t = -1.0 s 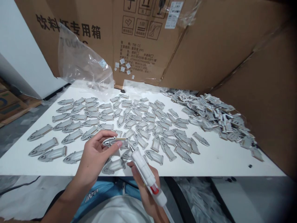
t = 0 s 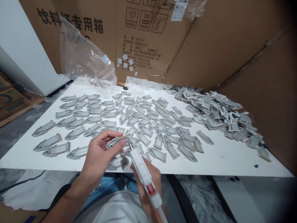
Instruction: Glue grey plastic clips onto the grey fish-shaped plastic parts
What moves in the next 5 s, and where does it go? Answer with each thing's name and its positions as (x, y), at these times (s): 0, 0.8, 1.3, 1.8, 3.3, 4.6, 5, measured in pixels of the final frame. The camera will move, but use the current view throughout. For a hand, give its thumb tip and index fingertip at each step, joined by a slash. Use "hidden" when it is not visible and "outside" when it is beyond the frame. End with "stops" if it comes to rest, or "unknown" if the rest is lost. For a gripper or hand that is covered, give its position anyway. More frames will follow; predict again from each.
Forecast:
white hot glue gun: (143, 172) (139, 173) (140, 172) (140, 169) (191, 195) (147, 172) (147, 171)
grey fish-shaped plastic part: (205, 138) (205, 138) (205, 138) (205, 138) (205, 138) (128, 137) (129, 138)
left hand: (127, 139)/(121, 136) (125, 138)/(119, 136) (123, 138)/(118, 137) (122, 138)/(119, 137) (199, 129)/(200, 128) (133, 139)/(125, 132) (131, 140)/(126, 134)
right hand: (136, 167)/(135, 173) (137, 171)/(138, 178) (135, 169)/(135, 173) (133, 166)/(131, 166) (175, 177)/(164, 177) (138, 163)/(136, 171) (136, 165)/(136, 173)

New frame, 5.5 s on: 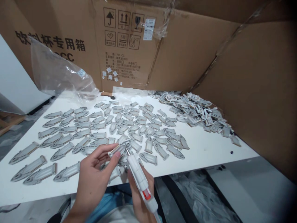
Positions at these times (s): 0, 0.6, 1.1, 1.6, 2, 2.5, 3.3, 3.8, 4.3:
white hot glue gun: (140, 178) (139, 179) (139, 178) (142, 183) (141, 181) (137, 184) (134, 181) (135, 180) (135, 176)
grey fish-shaped plastic part: (119, 149) (118, 150) (119, 149) (110, 142) (100, 143) (108, 150) (107, 151) stops
left hand: (121, 151)/(117, 147) (119, 152)/(115, 147) (114, 157)/(124, 148) (111, 143)/(106, 137) (110, 141)/(103, 134) (116, 146)/(110, 141) (114, 147)/(112, 144) (114, 147)/(112, 144) (111, 151)/(116, 148)
right hand: (127, 172)/(128, 178) (127, 172)/(126, 176) (126, 170)/(122, 172) (128, 171)/(124, 173) (128, 170)/(124, 171) (126, 175)/(124, 183) (127, 174)/(127, 184) (126, 174)/(126, 184) (126, 170)/(127, 181)

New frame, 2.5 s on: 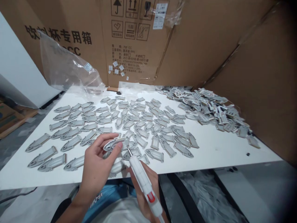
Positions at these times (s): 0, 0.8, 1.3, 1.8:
white hot glue gun: (143, 180) (139, 177) (141, 175) (141, 172)
left hand: (122, 142)/(116, 136) (121, 142)/(118, 139) (120, 142)/(118, 139) (117, 146)/(122, 143)

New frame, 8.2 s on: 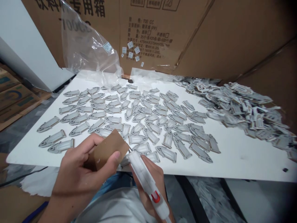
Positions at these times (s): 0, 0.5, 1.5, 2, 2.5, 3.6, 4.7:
white hot glue gun: (145, 178) (145, 178) (144, 179) (142, 177) (141, 177) (150, 172) (160, 165)
brown cardboard scrap: (108, 152) (108, 151) (107, 151) (111, 143) hidden (112, 149) (113, 151)
left hand: (115, 150)/(106, 155) (118, 152)/(109, 153) (115, 150)/(108, 150) (115, 145)/(112, 147) unknown
right hand: (134, 168)/(134, 173) (135, 168)/(135, 174) (134, 171)/(133, 175) (132, 173)/(136, 176) (131, 174)/(137, 177) (133, 164)/(133, 172) (145, 162)/(137, 160)

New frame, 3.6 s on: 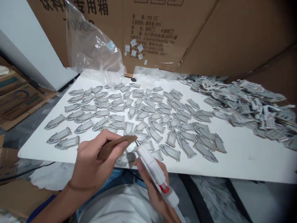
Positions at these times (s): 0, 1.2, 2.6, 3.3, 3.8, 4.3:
white hot glue gun: (154, 170) (163, 164) (159, 163) (156, 163) (138, 174) (117, 187)
brown cardboard scrap: (116, 146) (117, 148) (122, 143) (121, 143) (73, 153) (66, 163)
left hand: (121, 141)/(119, 144) (121, 142)/(118, 145) (125, 136)/(124, 140) (125, 137)/(126, 140) (87, 141)/(76, 134) (82, 156)/(67, 166)
right hand: (136, 162)/(136, 170) (148, 160)/(140, 159) (141, 161)/(137, 172) (139, 160)/(137, 171) unknown

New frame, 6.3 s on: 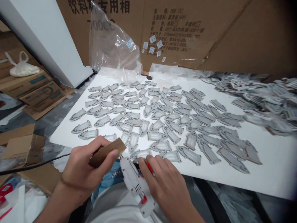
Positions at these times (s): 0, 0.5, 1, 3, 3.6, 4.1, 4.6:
white hot glue gun: (135, 182) (135, 183) (135, 184) (165, 165) (163, 159) (163, 160) (158, 179)
brown cardboard scrap: (107, 153) (110, 154) (100, 156) (93, 143) (130, 134) (131, 134) (106, 137)
left hand: (116, 149)/(110, 157) (120, 154)/(111, 161) (110, 147)/(101, 154) (101, 133)/(91, 123) (133, 131)/(127, 132) (134, 134)/(132, 136) (116, 135)/(107, 125)
right hand: (149, 168)/(141, 159) (148, 168)/(140, 160) (148, 168)/(140, 160) (146, 162)/(145, 167) (150, 164)/(151, 177) (149, 167)/(149, 178) (140, 182)/(143, 182)

